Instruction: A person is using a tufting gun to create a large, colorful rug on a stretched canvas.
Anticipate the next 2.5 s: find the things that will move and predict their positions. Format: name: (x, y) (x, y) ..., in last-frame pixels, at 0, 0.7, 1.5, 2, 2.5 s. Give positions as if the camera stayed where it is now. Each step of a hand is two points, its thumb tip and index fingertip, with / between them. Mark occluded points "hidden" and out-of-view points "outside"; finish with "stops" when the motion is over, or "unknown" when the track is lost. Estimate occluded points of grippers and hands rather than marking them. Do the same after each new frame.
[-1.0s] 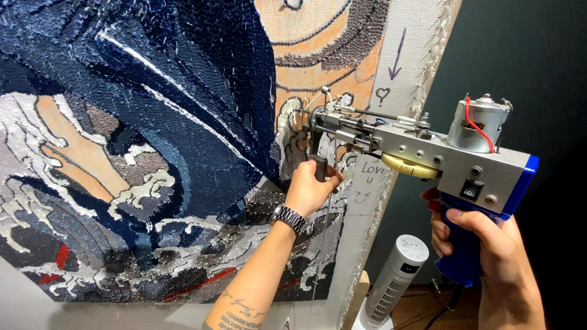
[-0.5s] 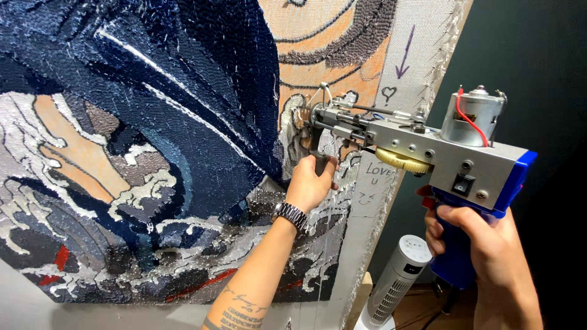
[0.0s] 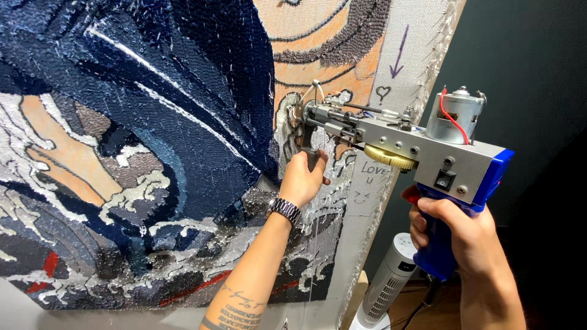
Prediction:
silver and blue tufting gun: (422, 154) (429, 150) (455, 173) (469, 177) (453, 159)
left hand: (326, 154)/(324, 165) (329, 147)/(326, 156) (342, 174)/(340, 181) (345, 177)/(333, 196) (344, 170)/(337, 178)
right hand: (422, 202)/(406, 200) (433, 199)/(408, 186) (472, 229)/(438, 208) (485, 234)/(450, 210) (467, 212)/(438, 196)

